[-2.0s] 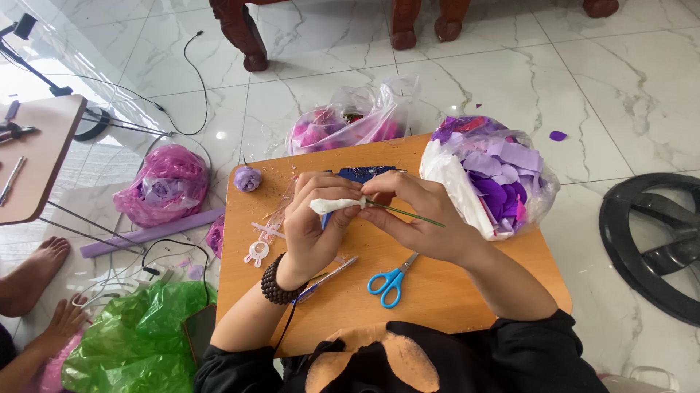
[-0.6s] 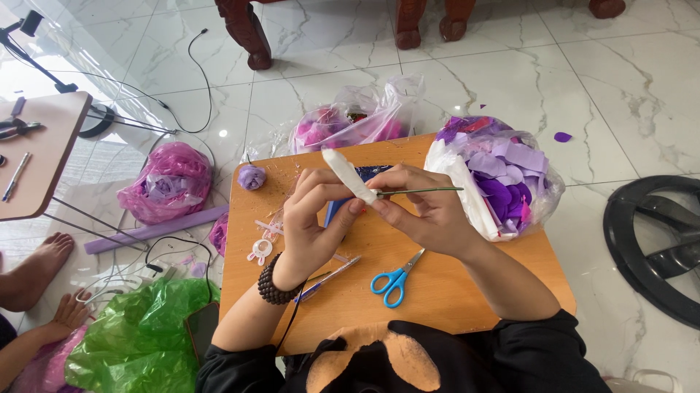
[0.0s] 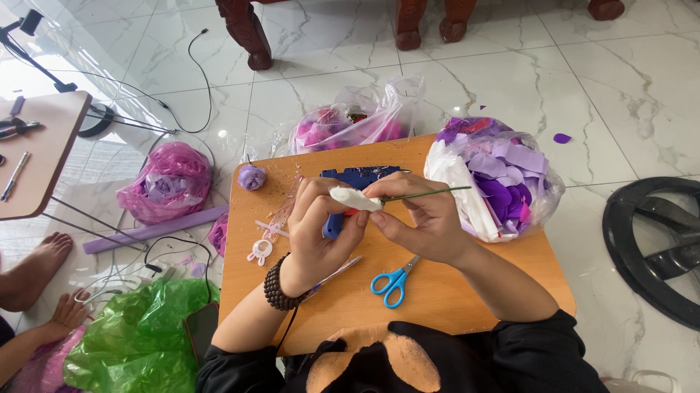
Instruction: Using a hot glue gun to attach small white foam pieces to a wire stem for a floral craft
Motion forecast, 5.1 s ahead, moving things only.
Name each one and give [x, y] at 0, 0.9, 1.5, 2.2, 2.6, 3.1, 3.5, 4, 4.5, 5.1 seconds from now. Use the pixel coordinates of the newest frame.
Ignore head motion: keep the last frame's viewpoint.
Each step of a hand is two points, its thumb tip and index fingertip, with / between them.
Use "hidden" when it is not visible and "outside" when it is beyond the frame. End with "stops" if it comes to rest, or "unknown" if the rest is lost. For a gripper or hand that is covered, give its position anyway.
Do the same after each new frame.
white foam strip on green wire stem: [374, 203] [374, 205] [375, 214] [374, 226] [368, 215] [369, 209] [369, 189] [403, 163] [422, 153] [459, 120]
blue hot glue gun: [348, 180] [348, 180] [348, 180] [348, 180] [348, 180] [348, 180] [348, 180] [348, 180] [333, 166] [343, 160]
left hand: [365, 208]/[355, 209] [372, 215]/[362, 211] [368, 215]/[366, 213] [378, 245]/[365, 221] [364, 217]/[350, 213] [357, 197]/[364, 198] [354, 201]/[363, 189] [350, 184]/[322, 214] [333, 183]/[321, 184] [329, 233]/[345, 209]
right hand: [372, 213]/[366, 195] [375, 214]/[370, 199] [373, 214]/[367, 205] [373, 231]/[369, 222] [380, 228]/[361, 202] [383, 191]/[374, 180] [379, 190]/[373, 166] [413, 169]/[420, 150] [434, 154]/[441, 136] [467, 127]/[483, 114]

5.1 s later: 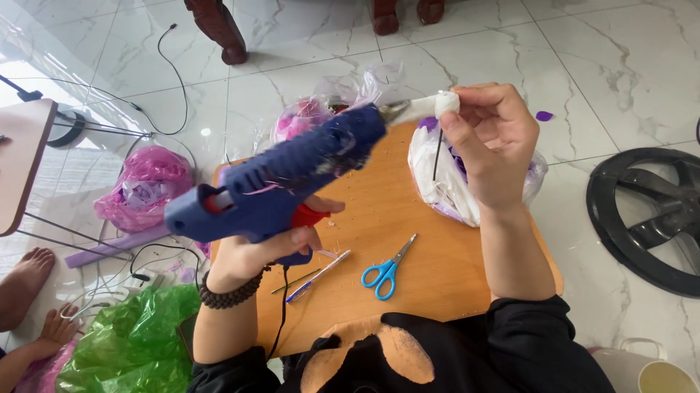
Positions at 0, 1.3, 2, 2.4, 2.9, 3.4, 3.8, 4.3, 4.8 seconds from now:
white foam strip on green wire stem: [435, 107] [375, 181] stops
left hand: [310, 234]/[325, 208] [334, 250]/[337, 245] [331, 247]/[329, 246] [331, 248]/[330, 248] [333, 253]/[333, 248] [335, 254]/[335, 248] [329, 252]/[327, 248] [334, 252]/[330, 249] [331, 248]/[326, 244]
right hand: [444, 114]/[460, 100] [381, 185]/[386, 175] stops

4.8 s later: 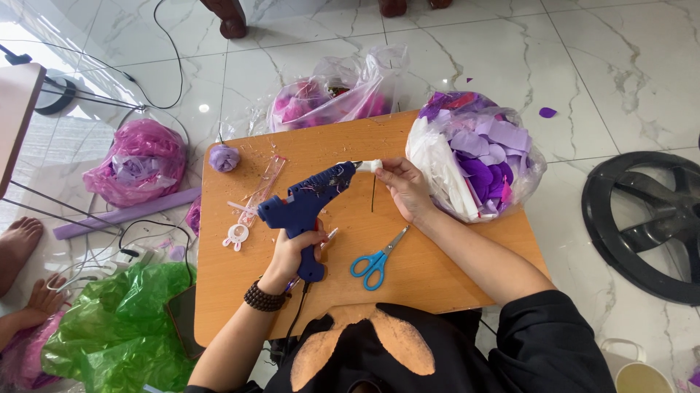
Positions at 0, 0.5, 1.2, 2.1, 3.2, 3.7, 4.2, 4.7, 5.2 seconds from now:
white foam strip on green wire stem: [371, 167] [369, 167] [373, 167] [371, 167] [366, 180] [366, 168] [348, 167] [362, 174] [366, 178]
left hand: [325, 236]/[320, 232] [328, 238]/[323, 236] [332, 238]/[329, 240] [331, 239]/[326, 241] [302, 200]/[303, 209] [301, 243]/[284, 221] [340, 197]/[340, 189] [354, 196]/[362, 187] [351, 199]/[360, 192]
right hand: [376, 171]/[383, 162] [374, 171]/[380, 162] [378, 167]/[381, 153] [376, 169]/[378, 157] [379, 177]/[378, 166] [378, 165]/[378, 149] [359, 169]/[353, 151] [367, 176]/[369, 166] [368, 185]/[373, 168]

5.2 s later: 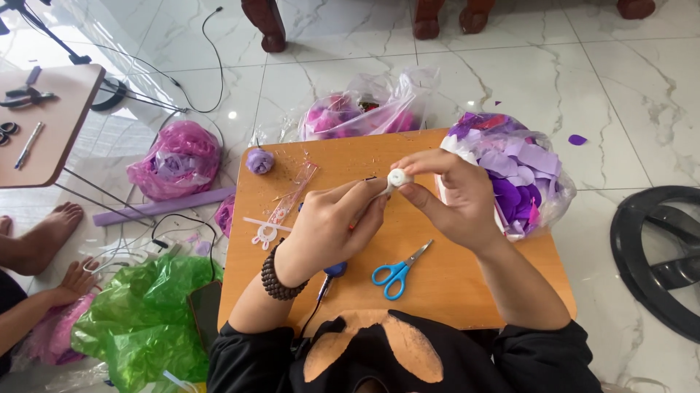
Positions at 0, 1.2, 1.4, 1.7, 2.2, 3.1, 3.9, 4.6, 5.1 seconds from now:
white foam strip on green wire stem: [396, 179] [401, 220] [404, 216] [408, 210] [403, 183] [396, 190] [395, 174] stops
blue hot glue gun: [337, 231] [337, 231] [337, 231] [337, 231] [337, 231] [337, 231] [315, 179] [344, 203] [345, 200]
left hand: [381, 197]/[389, 192] [378, 224]/[384, 222] [377, 224]/[384, 219] [389, 222]/[392, 218] [386, 197]/[391, 192] [326, 230]/[304, 246] [330, 218]/[352, 195] [353, 245]/[363, 236] [356, 246]/[359, 242]
right hand: [397, 186]/[403, 171] [392, 225]/[393, 208] [396, 224]/[391, 201] [397, 214]/[395, 198] [397, 189]/[390, 181] [404, 176]/[402, 173] [407, 167]/[414, 173] stops

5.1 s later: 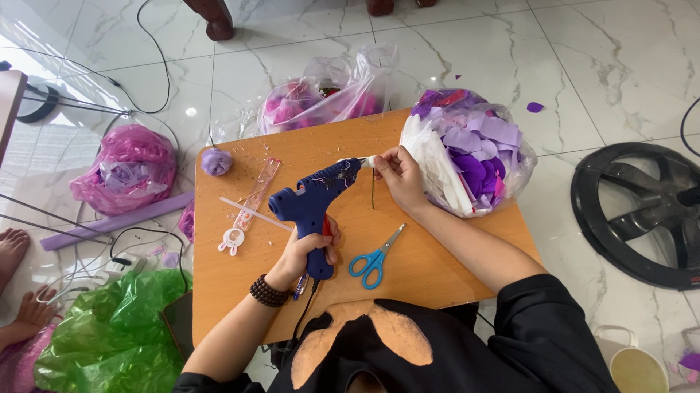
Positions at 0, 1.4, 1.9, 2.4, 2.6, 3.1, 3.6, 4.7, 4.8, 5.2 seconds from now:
blue hot glue gun: [311, 200] [313, 205] [316, 203] [311, 199] [297, 194] [304, 198] [308, 195] stops
left hand: [331, 241]/[334, 236] [337, 246]/[339, 245] [338, 247]/[342, 243] [330, 239]/[338, 230] [316, 231]/[337, 208] [328, 232]/[341, 221] [330, 229]/[333, 229] [338, 237]/[335, 238] [339, 237]/[335, 239] [335, 236]/[330, 237]
right hand: [377, 157]/[383, 161] [381, 158]/[385, 162] [382, 157]/[386, 161] [381, 154]/[385, 158] [378, 155]/[380, 154] [379, 151]/[380, 147] [376, 154]/[378, 147] [375, 157]/[377, 149] stops

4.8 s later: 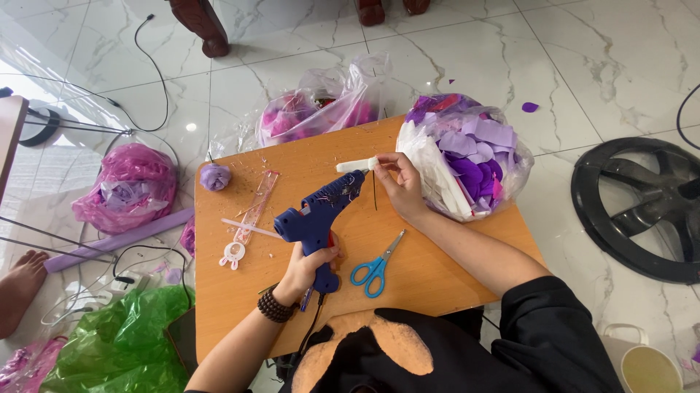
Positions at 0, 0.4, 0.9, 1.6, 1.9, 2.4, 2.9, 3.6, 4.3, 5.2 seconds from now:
white foam strip on green wire stem: [365, 165] [369, 170] [370, 172] [356, 175] [319, 196] [318, 173] [332, 187] [343, 200] [346, 200] [335, 179]
blue hot glue gun: [316, 214] [313, 212] [317, 213] [298, 205] [293, 237] stops
left hand: [343, 249]/[339, 251] [339, 248]/[334, 249] [341, 250]/[335, 250] [315, 212]/[322, 222] [275, 236]/[286, 227] [307, 193]/[316, 183] [315, 202]/[326, 193] [329, 202]/[333, 191] [336, 207]/[335, 202] [322, 198]/[320, 196]
right hand: [375, 166]/[377, 159] [373, 169]/[373, 162] [373, 170]/[374, 164] [370, 171]/[370, 155] [337, 189]/[326, 175] [329, 174]/[314, 162] [338, 187]/[327, 178] [339, 206]/[333, 191] [345, 209]/[331, 185] [331, 191]/[332, 182]

